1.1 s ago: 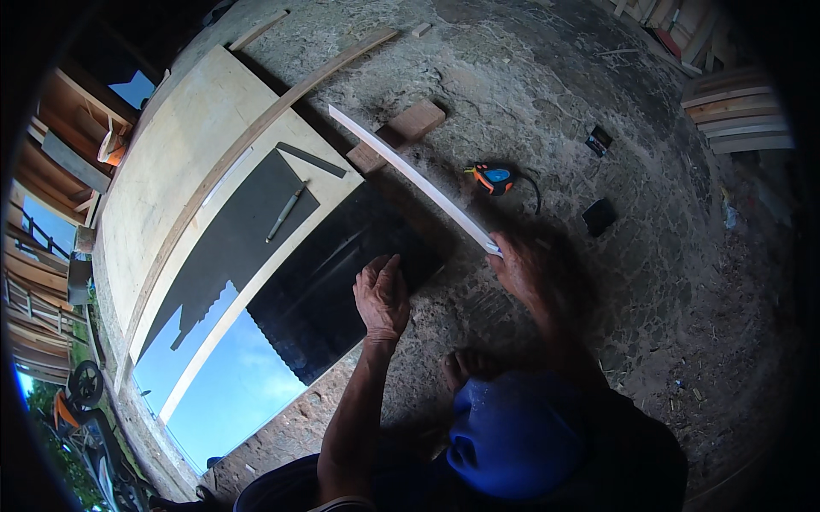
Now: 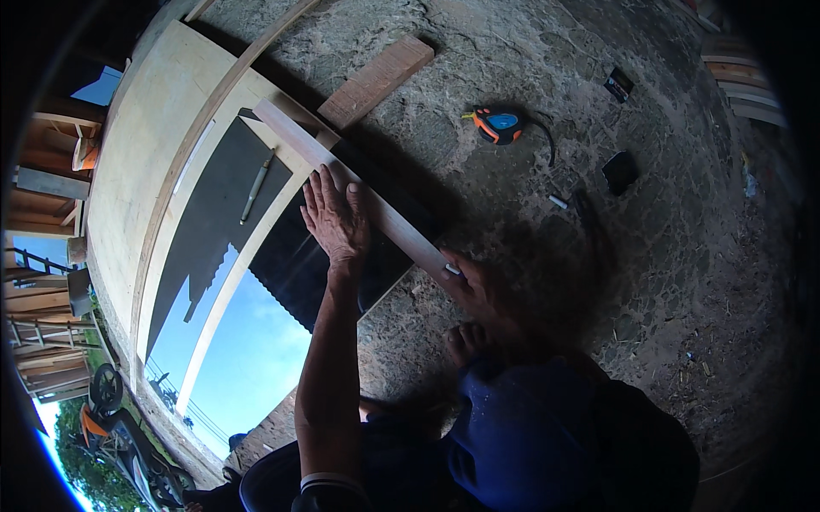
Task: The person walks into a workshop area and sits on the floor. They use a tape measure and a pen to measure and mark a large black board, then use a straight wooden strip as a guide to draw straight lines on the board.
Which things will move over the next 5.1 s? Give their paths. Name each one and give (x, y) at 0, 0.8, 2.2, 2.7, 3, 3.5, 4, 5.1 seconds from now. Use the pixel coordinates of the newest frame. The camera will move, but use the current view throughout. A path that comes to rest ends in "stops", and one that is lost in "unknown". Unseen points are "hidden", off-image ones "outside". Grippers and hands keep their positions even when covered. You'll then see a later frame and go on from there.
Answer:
pale straight wooden strip: (364, 200) (359, 192) (357, 186) (359, 187) (357, 183) (358, 185) (356, 190) (354, 182)

